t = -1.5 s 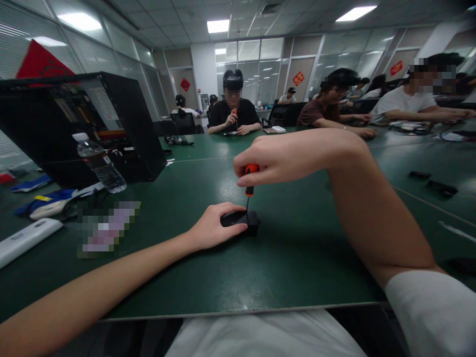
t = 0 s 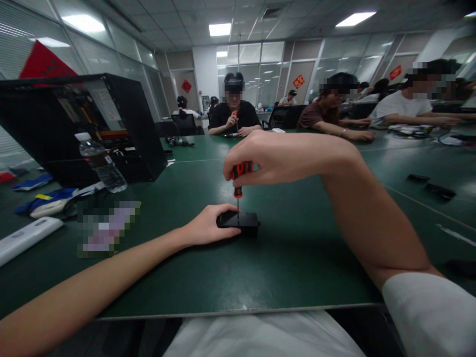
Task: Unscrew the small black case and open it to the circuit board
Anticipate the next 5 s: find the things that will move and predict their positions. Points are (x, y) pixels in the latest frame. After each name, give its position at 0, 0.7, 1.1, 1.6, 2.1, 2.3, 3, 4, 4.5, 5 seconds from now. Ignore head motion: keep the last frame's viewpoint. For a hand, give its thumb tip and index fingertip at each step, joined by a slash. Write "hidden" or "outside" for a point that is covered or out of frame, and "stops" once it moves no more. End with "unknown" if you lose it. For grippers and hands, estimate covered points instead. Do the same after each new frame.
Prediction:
orange and black screwdriver: (238, 188) (234, 194) (227, 199) (222, 199) (231, 196) (231, 195) (228, 197) (308, 202) (296, 213) (287, 220)
flat black case lid: (239, 219) (242, 219) (244, 220) (245, 218) (245, 216) (245, 217) (244, 217) (245, 223) stops
left hand: (241, 232)/(242, 216) (239, 224)/(244, 215) (238, 210)/(243, 221) (239, 208)/(243, 220) (241, 210)/(239, 224) (241, 210)/(239, 225) (242, 211)/(241, 226) (254, 232)/(253, 220) (257, 241)/(252, 225) (258, 237)/(251, 224)
right hand: (237, 184)/(233, 186) (236, 188)/(229, 195) (219, 183)/(220, 176) (231, 186)/(214, 170) (231, 189)/(224, 197) (228, 184)/(225, 185) (233, 194)/(231, 197) (310, 202)/(308, 200) (298, 209)/(297, 210) (289, 222)/(289, 220)

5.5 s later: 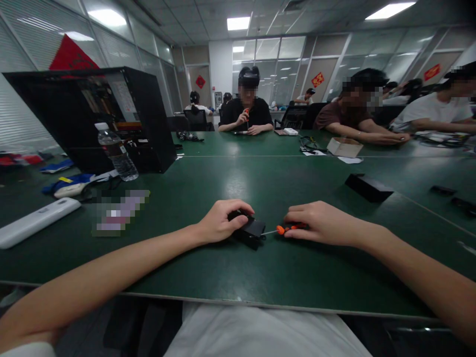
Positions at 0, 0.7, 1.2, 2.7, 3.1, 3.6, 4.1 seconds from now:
orange and black screwdriver: (284, 229) (275, 224) (275, 225) (270, 215) (271, 214) (267, 220) (278, 214)
left hand: (251, 219)/(254, 217) (244, 204)/(249, 218) (244, 202)/(249, 218) (248, 233)/(249, 215) stops
right hand: (285, 235)/(287, 231) (279, 228)/(286, 228) (279, 230)/(275, 226) (279, 221)/(268, 214) (280, 220)/(268, 212) (271, 228)/(261, 223) (283, 219)/(281, 215)

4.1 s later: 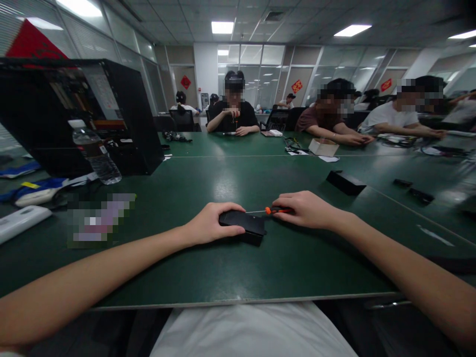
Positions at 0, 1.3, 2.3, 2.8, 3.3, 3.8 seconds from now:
left hand: (246, 232)/(245, 216) (237, 231)/(240, 215) (235, 230)/(238, 216) stops
right hand: (275, 215)/(273, 212) (266, 233)/(260, 220) (266, 229)/(261, 217) stops

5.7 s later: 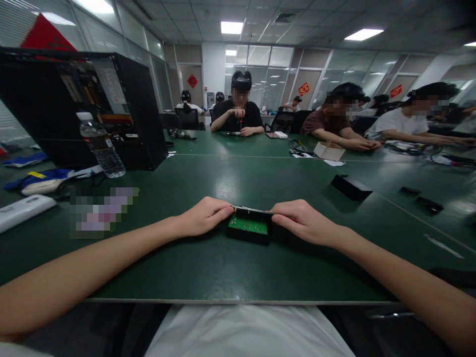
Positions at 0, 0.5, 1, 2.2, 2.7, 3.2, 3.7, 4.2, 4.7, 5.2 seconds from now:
small black case with circuit board: (249, 228) (249, 228) (249, 228) (249, 228) (249, 228) (249, 228) (249, 228) (249, 229) (349, 204) (368, 211)
flat black case lid: (252, 210) (253, 209) (253, 209) (253, 211) (252, 210) (252, 210) (252, 209) (243, 193) (252, 203) (264, 222)
right hand: (270, 218)/(274, 227) (269, 219)/(279, 227) (269, 220)/(281, 228) (269, 222)/(278, 229) (270, 221)/(278, 228) (270, 222)/(280, 230) (268, 222)/(282, 233) (257, 247)/(252, 215) (340, 226)/(331, 199) unknown

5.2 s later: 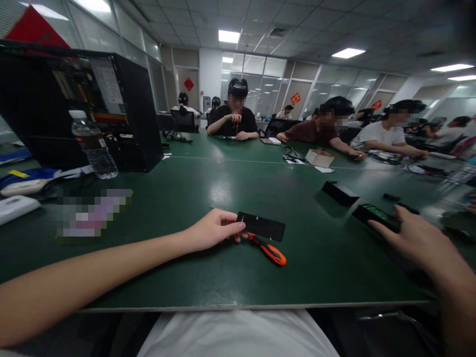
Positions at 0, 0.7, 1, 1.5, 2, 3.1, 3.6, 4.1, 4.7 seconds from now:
small black case with circuit board: (354, 216) (375, 224) stops
flat black case lid: (261, 226) (290, 217) (387, 204) (375, 212) (382, 215) (377, 216) stops
left hand: (249, 227)/(248, 236) (253, 248)/(260, 237) (252, 246)/(257, 242) (250, 242)/(254, 247) (250, 242)/(253, 250) (249, 240)/(252, 248) (249, 240)/(252, 249) (247, 235)/(253, 234) (252, 244)/(258, 208)

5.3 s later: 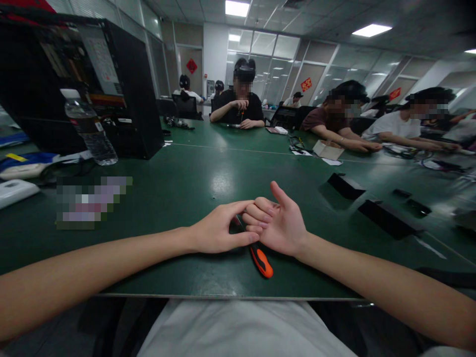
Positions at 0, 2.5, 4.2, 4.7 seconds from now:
left hand: (261, 238)/(266, 221) (251, 249)/(268, 239) (251, 250)/(267, 242) (250, 252)/(267, 244)

